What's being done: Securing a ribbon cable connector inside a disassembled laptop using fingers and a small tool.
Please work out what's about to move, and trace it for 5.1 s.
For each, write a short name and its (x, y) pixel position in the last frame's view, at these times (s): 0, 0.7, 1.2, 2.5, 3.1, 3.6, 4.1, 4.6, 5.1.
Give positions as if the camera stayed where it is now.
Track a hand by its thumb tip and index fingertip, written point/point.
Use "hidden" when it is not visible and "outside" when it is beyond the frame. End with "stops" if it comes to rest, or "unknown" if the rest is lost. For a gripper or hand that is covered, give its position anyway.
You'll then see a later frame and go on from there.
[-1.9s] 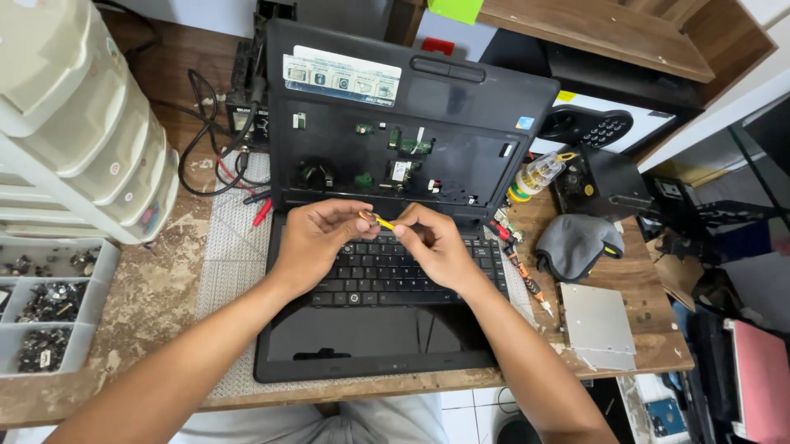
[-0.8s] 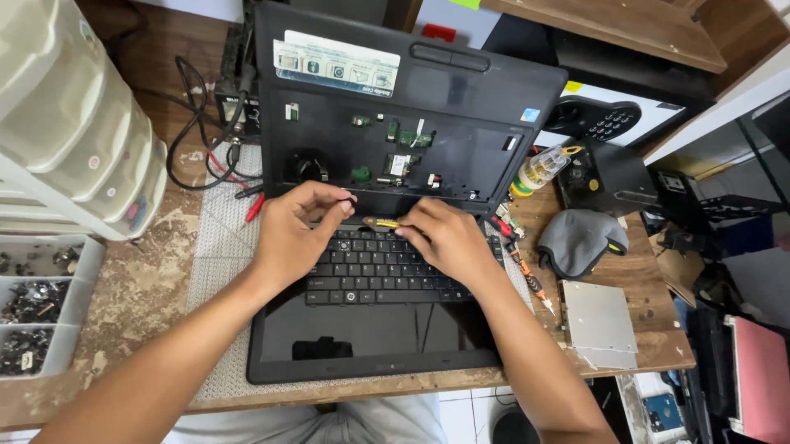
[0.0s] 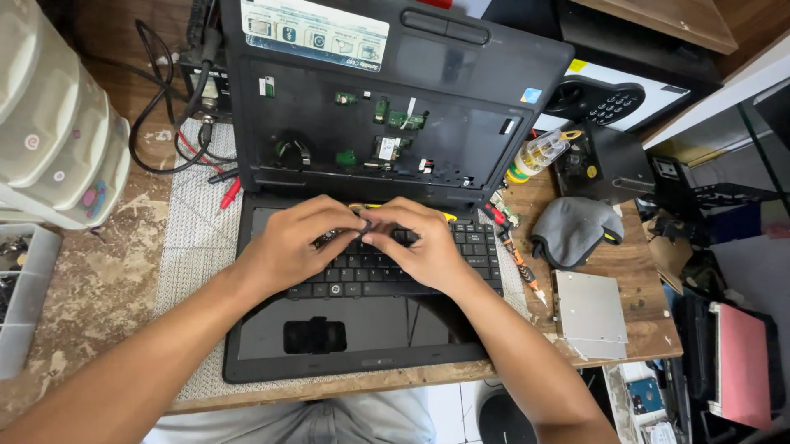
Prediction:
small black keycap: (365, 224) (350, 219) (351, 220) (325, 218) stops
left hand: (355, 230)/(365, 227) (335, 226)/(342, 230) (329, 223)/(338, 227) (310, 215)/(317, 213) (312, 226)/(320, 217) (314, 225)/(319, 216) (316, 221)/(321, 213) (315, 224)/(321, 214) (312, 229)/(319, 220)
right hand: (364, 237)/(360, 216) (370, 231)/(358, 217) (371, 233)/(365, 218) (343, 239)/(332, 224) (336, 243)/(327, 227) (325, 237)/(325, 228) (330, 236)/(332, 227) (331, 235)/(338, 230) (332, 224)/(333, 221)

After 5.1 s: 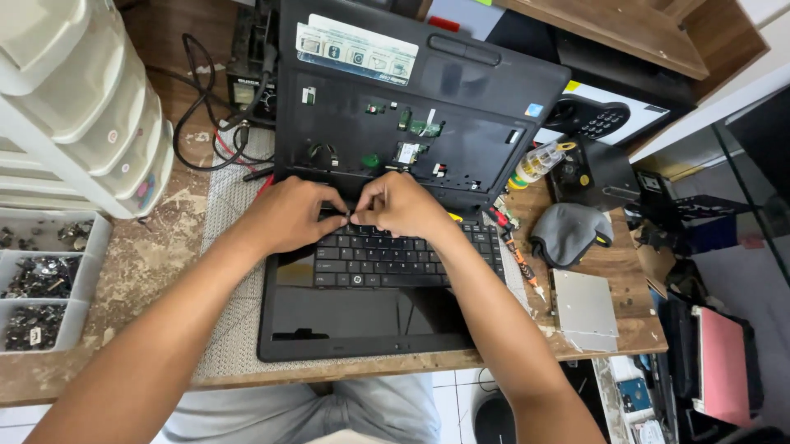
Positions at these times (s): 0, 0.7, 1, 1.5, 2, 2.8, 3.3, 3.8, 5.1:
yellow-handled small tool: (453, 217) (453, 217) (453, 217) (453, 217) (453, 217) (433, 216) (445, 222) (422, 222) (415, 192)
small black keycap: (349, 216) (345, 221) (348, 219) (358, 222) (369, 230) hidden hidden (377, 210) (364, 203)
left hand: (339, 224)/(344, 216) (334, 225)/(343, 213) (338, 225)/(344, 213) (346, 231)/(344, 218) (361, 238)/(359, 227) (356, 237)/(356, 236) (369, 208)/(381, 206) (371, 205)/(388, 191) (359, 205)/(372, 186)
right hand: (357, 220)/(357, 217) (353, 228)/(362, 223) (357, 228)/(363, 224) (368, 225)/(374, 220) (382, 234)/(382, 231) (418, 216)/(416, 213) (425, 224)/(421, 218) (411, 235)/(409, 243) (411, 209)/(410, 220)

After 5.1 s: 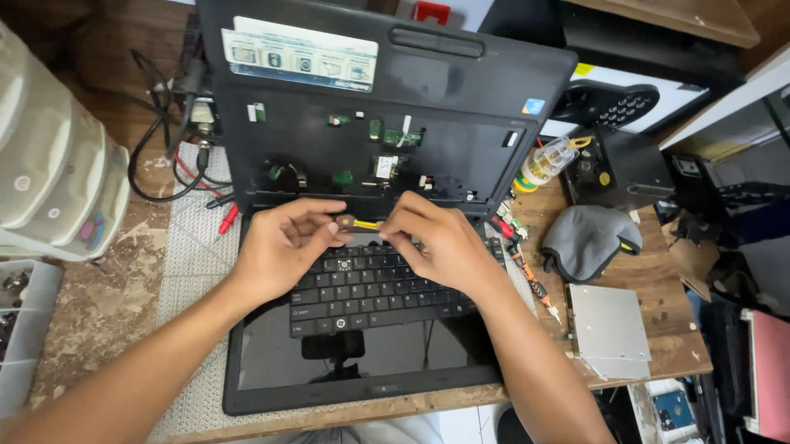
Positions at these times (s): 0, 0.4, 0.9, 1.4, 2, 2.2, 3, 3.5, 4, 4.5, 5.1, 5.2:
yellow-handled small tool: (374, 227) (348, 232) (348, 233) (343, 224) (348, 226) (343, 222) (353, 213) (336, 229) (347, 232) (358, 212) (347, 205) (356, 202)
left hand: (332, 230)/(346, 207) (340, 238)/(341, 204) (344, 236)/(344, 209) (345, 233)/(345, 209) (337, 233)/(336, 201) (340, 240)/(337, 206) (341, 242)/(336, 217) (343, 240)/(340, 219) (341, 237)/(342, 215) (341, 230)/(341, 205) (348, 246)/(350, 235) (343, 243)/(349, 229)
right hand: (389, 233)/(387, 247) (375, 232)/(379, 238) (370, 235)/(372, 238) (377, 224)/(371, 234) (386, 232)/(390, 244) (377, 229)/(382, 239) (390, 220)/(395, 232) (379, 230)/(385, 244) (374, 233)/(382, 242) (382, 219)/(386, 228) (387, 215)/(387, 229) (392, 210)/(395, 221)

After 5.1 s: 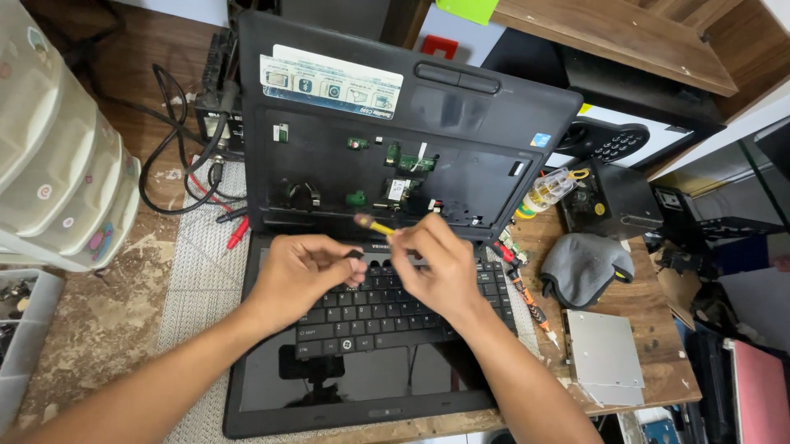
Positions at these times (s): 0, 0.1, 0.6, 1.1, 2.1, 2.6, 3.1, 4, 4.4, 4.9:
yellow-handled small tool: (389, 231) (400, 228) (384, 256) (388, 245) (388, 247) (384, 248) (384, 248) (396, 245) (401, 240) (395, 245)
small black keycap: (354, 255) (352, 251) (353, 257) (350, 247) (337, 234) (349, 244) (349, 235) (351, 243) stops
left hand: (359, 265)/(361, 255) (354, 262)/(360, 248) (358, 266)/(336, 245) (355, 257)/(344, 249) (339, 239)/(340, 243) (352, 255)/(354, 246) (344, 242)/(353, 234) (350, 247)/(357, 245) (350, 257)/(356, 245) (346, 254)/(341, 227)
right hand: (399, 237)/(399, 250) (405, 232)/(408, 242) (385, 259)/(398, 267) (389, 248)/(402, 260) (391, 248)/(400, 259) (385, 251)/(392, 258) (383, 251)/(390, 259) (393, 247)/(405, 257) (400, 240)/(412, 253) (385, 247)/(390, 241)

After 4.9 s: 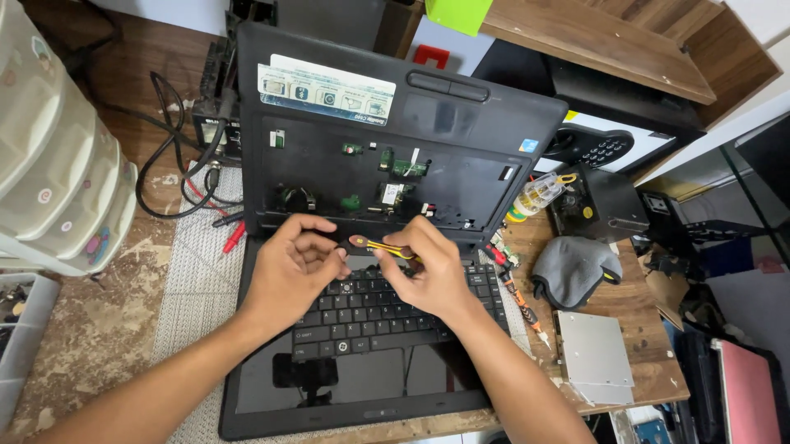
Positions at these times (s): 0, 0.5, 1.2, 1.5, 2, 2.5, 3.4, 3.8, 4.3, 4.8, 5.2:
yellow-handled small tool: (389, 248) (387, 264) (383, 254) (380, 248) (392, 235) (380, 255) (378, 252) (381, 261) (385, 238) (373, 280) (367, 274)
small black keycap: (342, 248) (352, 261) (341, 241) (352, 252) (358, 263) (345, 245) (342, 250) (346, 255) (347, 257) (332, 255) (340, 261)
left hand: (340, 257)/(336, 231) (345, 263)/(338, 247) (341, 249)/(341, 236) (351, 264)/(354, 244) (355, 275)/(356, 256) (341, 251)/(351, 232) (340, 257)/(325, 222) (343, 264)/(324, 219) (343, 266)/(326, 226) (321, 259)/(329, 221) (336, 264)/(350, 233)
right hand: (379, 250)/(383, 244) (360, 265)/(359, 255) (383, 249)/(376, 255) (379, 245)/(375, 251) (392, 234)/(394, 249) (379, 250)/(385, 263) (377, 246)/(384, 259) (376, 258)/(384, 271) (386, 240)/(391, 257) (371, 281)/(388, 286) (372, 273)/(384, 281)

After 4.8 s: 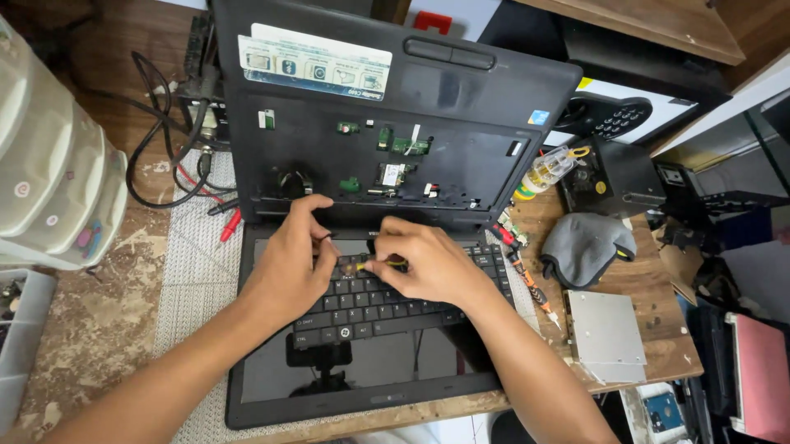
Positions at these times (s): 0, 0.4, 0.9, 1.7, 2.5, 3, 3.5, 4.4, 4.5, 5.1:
yellow-handled small tool: (374, 265) (368, 259) (371, 261) (375, 256) (378, 258) (375, 267) (393, 234) (401, 244) stops
small black keycap: (331, 241) (338, 246) hidden hidden hidden hidden (342, 237) (357, 249) (358, 248) (358, 255)
left hand: (320, 244)/(326, 205) (335, 249)/(348, 217) (332, 253)/(352, 221) (335, 250)/(351, 222) (327, 250)/(349, 220) (328, 249)/(349, 221) (329, 242)/(334, 204) (341, 245)/(337, 213) (345, 253)/(338, 214) (346, 256)/(346, 223)
right hand: (373, 265)/(390, 270) (373, 257)/(386, 265) (372, 258)/(385, 265) (378, 254)/(392, 259) (378, 256)/(393, 264) (374, 266)/(390, 270) (393, 233)/(403, 240) (355, 261)/(350, 239) stops

